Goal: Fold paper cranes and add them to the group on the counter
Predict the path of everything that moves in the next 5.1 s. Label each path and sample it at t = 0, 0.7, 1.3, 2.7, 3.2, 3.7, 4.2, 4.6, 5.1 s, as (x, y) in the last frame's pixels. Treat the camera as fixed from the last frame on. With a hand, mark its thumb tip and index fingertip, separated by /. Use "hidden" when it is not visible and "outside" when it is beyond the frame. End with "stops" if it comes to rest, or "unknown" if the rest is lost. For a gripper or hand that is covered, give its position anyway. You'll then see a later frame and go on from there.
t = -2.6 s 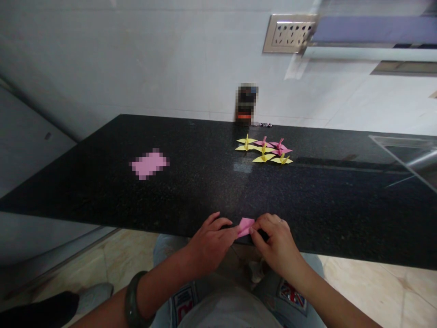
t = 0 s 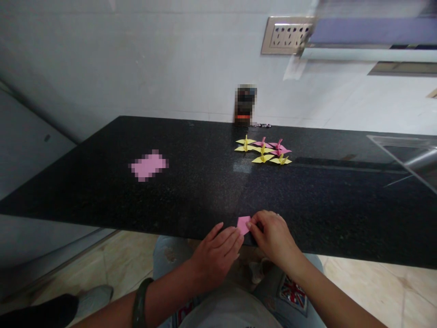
pink folded origami paper: (243, 225) (244, 226) (243, 226) (244, 202) (244, 208) (246, 206) (243, 201) stops
left hand: (238, 255)/(247, 240) (234, 269)/(243, 254) (245, 264)/(249, 245) (246, 199)/(245, 198) (243, 202)/(242, 202) (247, 203)/(244, 199) (244, 199)/(242, 195) (247, 200)/(248, 201) (246, 199)/(247, 201)
right hand: (251, 223)/(253, 227) (249, 237)/(243, 220) (256, 223)/(253, 221) (247, 199)/(246, 198) (247, 203)/(246, 202) (246, 200)/(248, 201) (246, 198)/(244, 201) (250, 195)/(245, 194) (248, 200)/(242, 193)

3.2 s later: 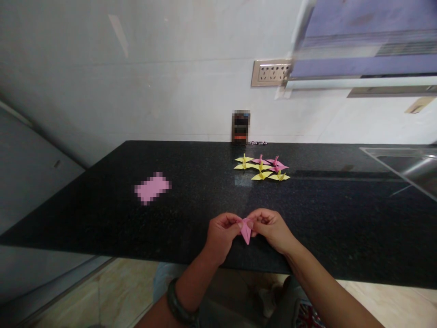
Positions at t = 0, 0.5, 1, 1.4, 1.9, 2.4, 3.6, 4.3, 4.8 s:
pink folded origami paper: (246, 230) (248, 228) (245, 223) (244, 220) (244, 221) (244, 230) (243, 221) (243, 227) (242, 225)
right hand: (249, 224)/(248, 223) (248, 222)/(249, 222) (248, 220)/(246, 222) (251, 216)/(246, 215) (249, 221)/(244, 214) (253, 227)/(243, 223) (251, 223)/(248, 224) (250, 225)/(245, 228) (249, 227)/(246, 227)

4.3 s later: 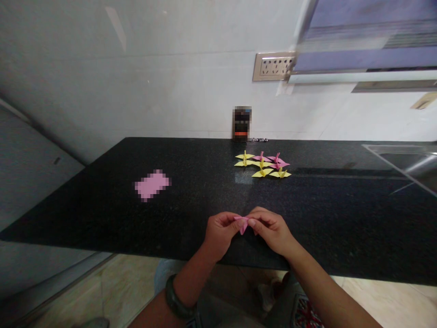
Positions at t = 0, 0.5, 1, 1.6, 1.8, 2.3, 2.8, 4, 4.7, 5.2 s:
left hand: (246, 221)/(245, 224) (245, 221)/(244, 221) (246, 222)/(245, 224) (236, 214)/(244, 223) (243, 218)/(244, 224) (241, 217)/(242, 226) (238, 215)/(236, 198) (243, 222)/(240, 219) (243, 219)/(245, 218) (243, 222)/(244, 220)
right hand: (250, 222)/(245, 225) (250, 224)/(246, 224) (248, 223)/(246, 228) (248, 222)/(248, 228) (248, 222)/(247, 227) (245, 221)/(244, 228) (254, 211)/(243, 206) (245, 222)/(244, 220) (252, 220)/(247, 212) (248, 222)/(245, 221)

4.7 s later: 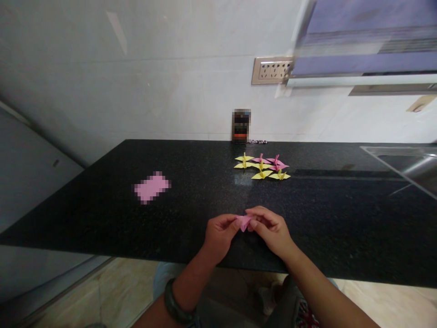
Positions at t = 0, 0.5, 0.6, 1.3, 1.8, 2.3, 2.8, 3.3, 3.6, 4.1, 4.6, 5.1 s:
left hand: (242, 222)/(245, 221) (243, 224)/(243, 223) (243, 224)/(244, 225) (241, 222)/(242, 226) (238, 219)/(240, 223) (238, 221)/(240, 226) (238, 218)/(241, 219) (243, 221)/(246, 223) (246, 222)/(246, 230) (247, 224)/(246, 230) (240, 217)/(242, 216) (240, 216)/(242, 214)
right hand: (252, 222)/(247, 214) (248, 224)/(245, 223) (247, 224)/(245, 227) (246, 223)/(244, 226) (246, 220)/(245, 224) (245, 221)/(243, 227) (248, 217)/(246, 212) (248, 219)/(245, 221) (248, 221)/(245, 224) (251, 216)/(249, 223) (248, 220)/(246, 223) (243, 225)/(245, 221)

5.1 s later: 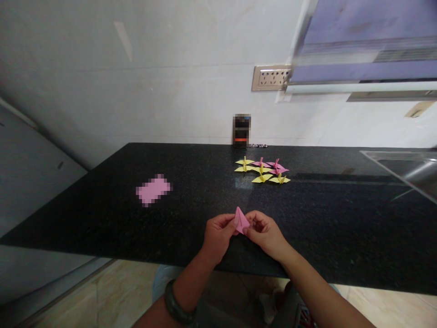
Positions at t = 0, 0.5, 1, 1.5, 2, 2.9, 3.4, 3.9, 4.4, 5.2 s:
pink folded origami paper: (241, 221) (245, 217) (244, 217) (238, 217) (240, 217) (241, 219) (243, 220) (251, 220) (244, 222) (245, 222)
left hand: (240, 219)/(242, 217) (245, 225)/(235, 207) (240, 220)/(239, 216) (236, 217)/(237, 212) (233, 211)/(242, 214) (234, 211)/(241, 215) (237, 214)/(242, 218) (248, 226)/(251, 220) (246, 224)/(246, 214) (239, 215)/(245, 219)
right hand: (243, 228)/(244, 224) (247, 221)/(247, 212) (242, 226)/(245, 210) (247, 221)/(241, 222) (250, 219)/(248, 226) (252, 218)/(250, 227) (252, 223)/(248, 216) (253, 219)/(252, 210) (248, 233)/(238, 221) (251, 225)/(241, 220)

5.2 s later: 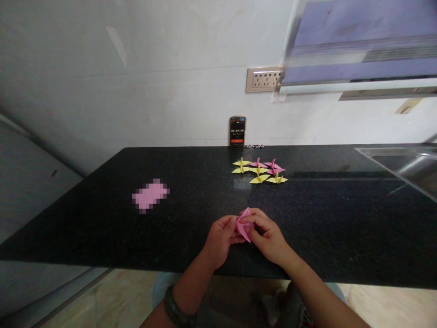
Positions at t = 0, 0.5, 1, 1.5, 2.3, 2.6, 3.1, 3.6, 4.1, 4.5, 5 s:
pink folded origami paper: (243, 225) (240, 224) (240, 224) (248, 232) (250, 235) (250, 236) (250, 236) (242, 218) (235, 220) (240, 226) (242, 222)
left hand: (236, 218)/(243, 222) (234, 217)/(243, 218) (234, 216)/(242, 220) (245, 224)/(249, 225) (248, 228)/(249, 231) (248, 228)/(249, 230) (248, 228)/(248, 232) (242, 219)/(242, 221) (241, 225)/(232, 210) (245, 223)/(235, 218) (247, 224)/(243, 223)
right hand: (249, 228)/(239, 223) (240, 252)/(235, 223) (247, 233)/(245, 230) (248, 215)/(249, 222) (247, 218)/(248, 222) (243, 223)/(246, 223) (246, 219)/(246, 225) (256, 226)/(258, 210) (245, 227)/(244, 229) (248, 221)/(242, 220) (249, 220)/(243, 220)

